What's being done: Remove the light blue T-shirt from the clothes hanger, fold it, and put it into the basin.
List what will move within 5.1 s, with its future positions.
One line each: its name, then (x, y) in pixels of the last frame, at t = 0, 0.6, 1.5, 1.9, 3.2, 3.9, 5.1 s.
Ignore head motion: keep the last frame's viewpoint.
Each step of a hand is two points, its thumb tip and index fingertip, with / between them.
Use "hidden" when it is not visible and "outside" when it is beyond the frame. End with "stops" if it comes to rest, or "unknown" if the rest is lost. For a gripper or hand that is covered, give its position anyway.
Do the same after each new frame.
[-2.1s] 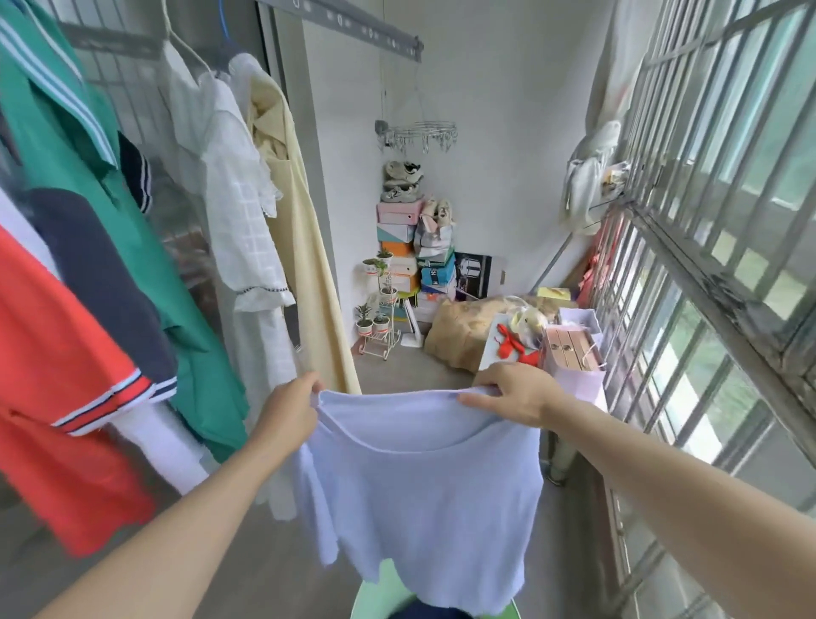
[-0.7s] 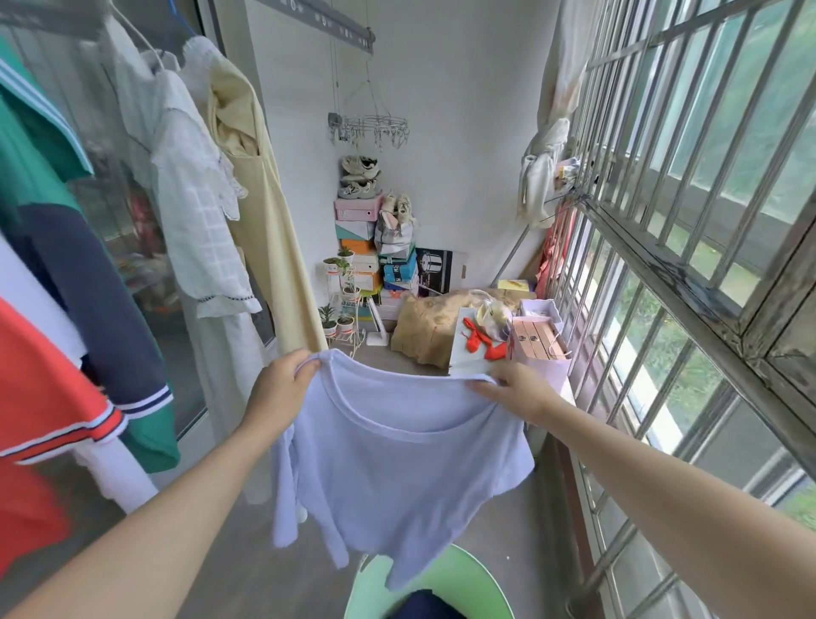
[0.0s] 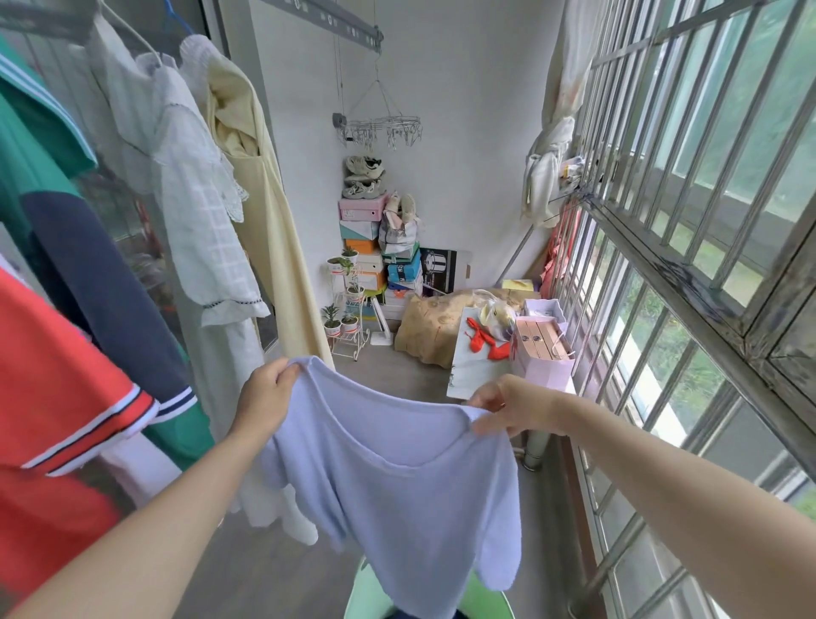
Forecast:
light blue T-shirt: (402, 485) (389, 473) (410, 476) (408, 490) (407, 498) (408, 471) (407, 450)
left hand: (294, 363)/(286, 387) (294, 382)/(299, 395) (338, 394)/(327, 387) (344, 390)/(321, 397) (413, 390)/(414, 389) (387, 407)/(388, 390) (353, 320)/(391, 342)
right hand: (472, 428)/(467, 424) (481, 385)/(468, 388) (449, 406)/(466, 403) (445, 392)/(477, 398) (423, 384)/(425, 397) (428, 421)/(441, 386) (420, 415)/(406, 418)

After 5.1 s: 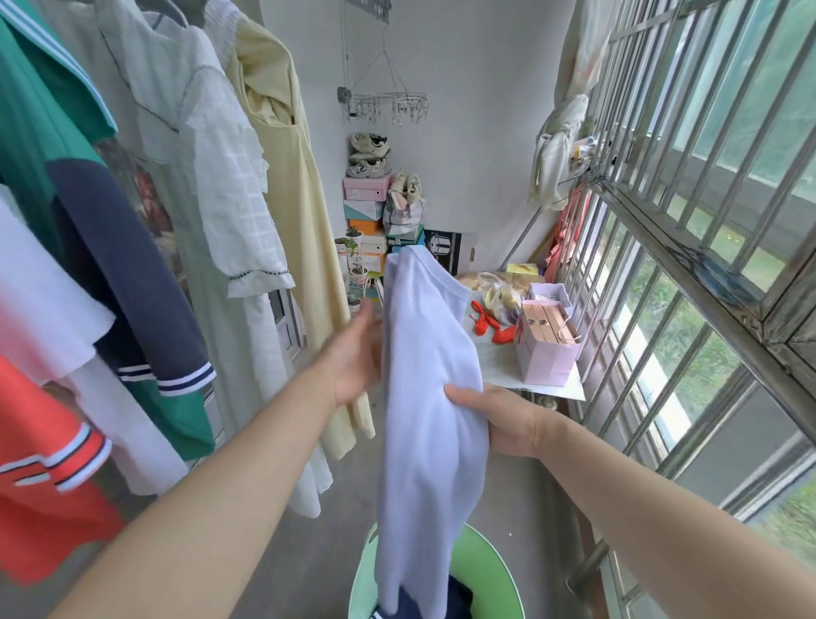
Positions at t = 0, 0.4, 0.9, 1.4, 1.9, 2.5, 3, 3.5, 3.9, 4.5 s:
light blue T-shirt: (428, 428) (444, 488) (429, 468) (444, 511) (446, 465) (445, 471) (448, 470) (434, 473) (424, 488) (420, 507)
left hand: (374, 297)/(413, 320) (420, 430)/(424, 416) (404, 434)/(409, 397) (407, 449)/(400, 449) (407, 382)/(418, 383) (431, 450)/(428, 436) (386, 451)/(402, 400) (413, 470)/(419, 429) (398, 491)/(406, 451) (376, 472)/(391, 471)
right hand: (442, 394)/(425, 397) (452, 414)/(459, 420) (457, 438)/(459, 396) (471, 450)/(481, 442) (473, 432)/(452, 424) (462, 414)/(455, 421) (483, 410)/(478, 419) (486, 468)/(451, 422) (487, 448)/(474, 450) (486, 475)/(465, 460)

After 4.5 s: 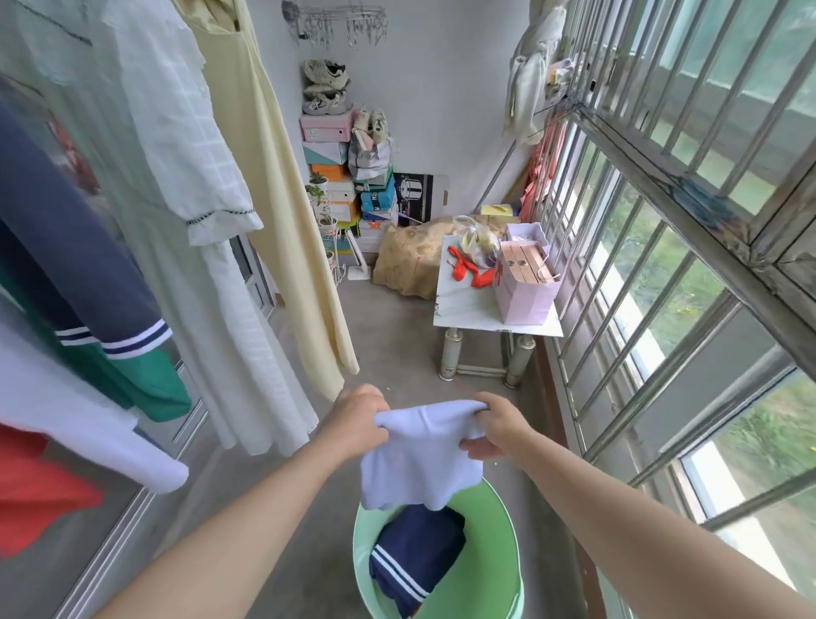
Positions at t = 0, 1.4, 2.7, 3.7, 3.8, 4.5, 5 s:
light blue T-shirt: (421, 456) (527, 428) (442, 466) (421, 538) (419, 539) (425, 545) (419, 536)
left hand: (373, 426)/(388, 423) (487, 427)/(478, 423) (408, 520)/(425, 540) (406, 560)/(401, 551) (401, 561)/(393, 555) (408, 548)/(401, 554) (391, 543)/(388, 544)
right hand: (485, 419)/(463, 406) (520, 375)/(512, 377) (444, 470)/(441, 474) (446, 531)/(445, 521) (444, 543)/(444, 535) (432, 537)/(435, 533) (432, 525)/(427, 512)

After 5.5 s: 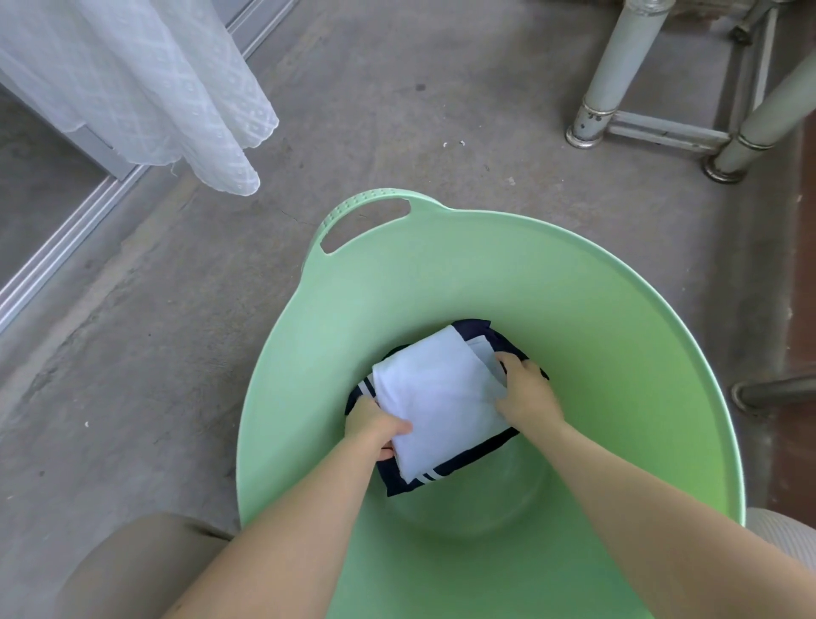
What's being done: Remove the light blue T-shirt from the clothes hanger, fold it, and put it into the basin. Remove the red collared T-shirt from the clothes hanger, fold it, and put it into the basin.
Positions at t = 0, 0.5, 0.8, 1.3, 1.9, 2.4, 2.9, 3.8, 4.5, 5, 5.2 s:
light blue T-shirt: (440, 400) (432, 400) (415, 396) stops
left hand: (409, 425)/(393, 410) (408, 449)/(407, 364) (371, 388)/(372, 357) (157, 201)/(149, 174) unknown
right hand: (508, 396)/(499, 357) (495, 402)/(454, 363) (527, 389)/(500, 393) (490, 59)/(438, 133) unknown

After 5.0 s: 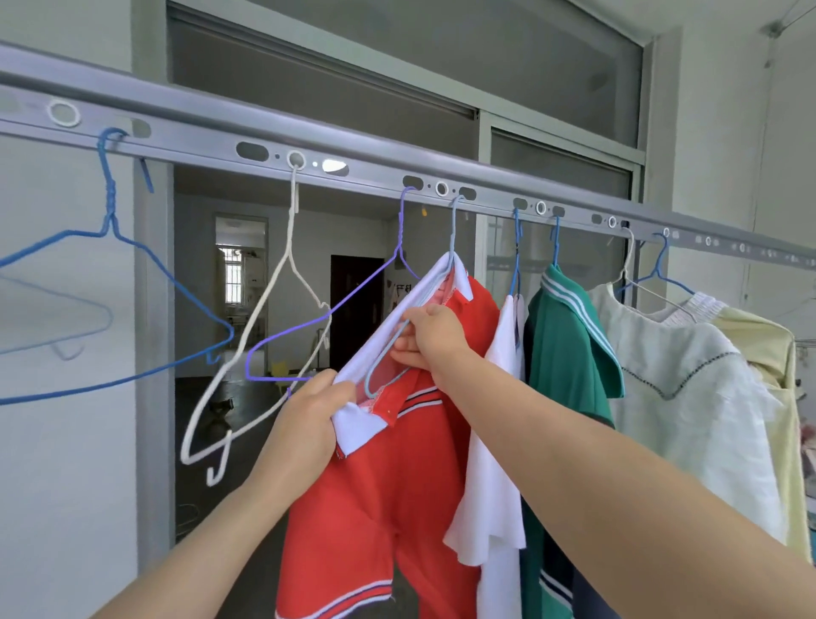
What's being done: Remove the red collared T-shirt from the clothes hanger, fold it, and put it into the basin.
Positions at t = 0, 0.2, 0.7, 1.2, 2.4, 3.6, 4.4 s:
red collared T-shirt: (389, 472) (392, 464) (436, 469) (454, 474) (469, 532) outside outside
pale blue wire hanger: (436, 304) (431, 303) (452, 308) (471, 306) (614, 298) (563, 338) hidden
left hand: (336, 410)/(338, 420) (328, 428)/(349, 428) (390, 444)/(413, 451) (434, 407)/(420, 416) (476, 412)/(486, 408) outside outside
right hand: (406, 316)/(403, 319) (406, 313)/(402, 312) (429, 313)/(427, 316) (455, 325)/(437, 317) (708, 279)/(667, 270) outside outside

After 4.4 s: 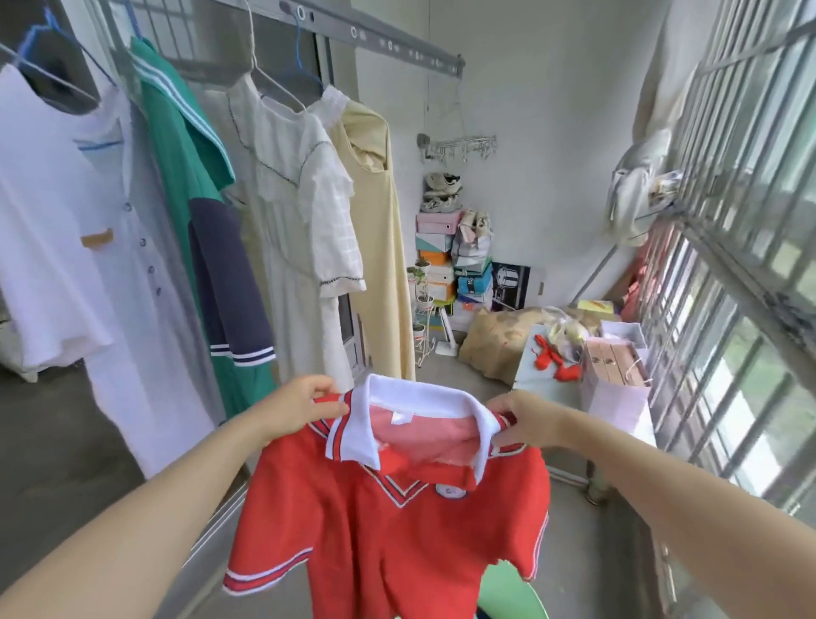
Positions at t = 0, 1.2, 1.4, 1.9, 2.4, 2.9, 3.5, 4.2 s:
red collared T-shirt: (395, 510) (432, 453) (445, 463) (449, 466) (469, 459) (462, 452) (450, 453) (450, 461)
left hand: (348, 406)/(334, 412) (369, 401)/(377, 386) (385, 422)/(396, 395) (420, 385)/(400, 382) (428, 390)/(424, 393) (452, 381)/(447, 387) (482, 409)/(468, 384) (443, 379)/(449, 365)
right hand: (500, 442)/(505, 433) (506, 436)/(504, 420) (507, 435)/(516, 435) (510, 399)/(527, 406) (520, 387)/(521, 399) (489, 384)/(493, 406) (469, 392)/(461, 402) (472, 460)/(468, 426)

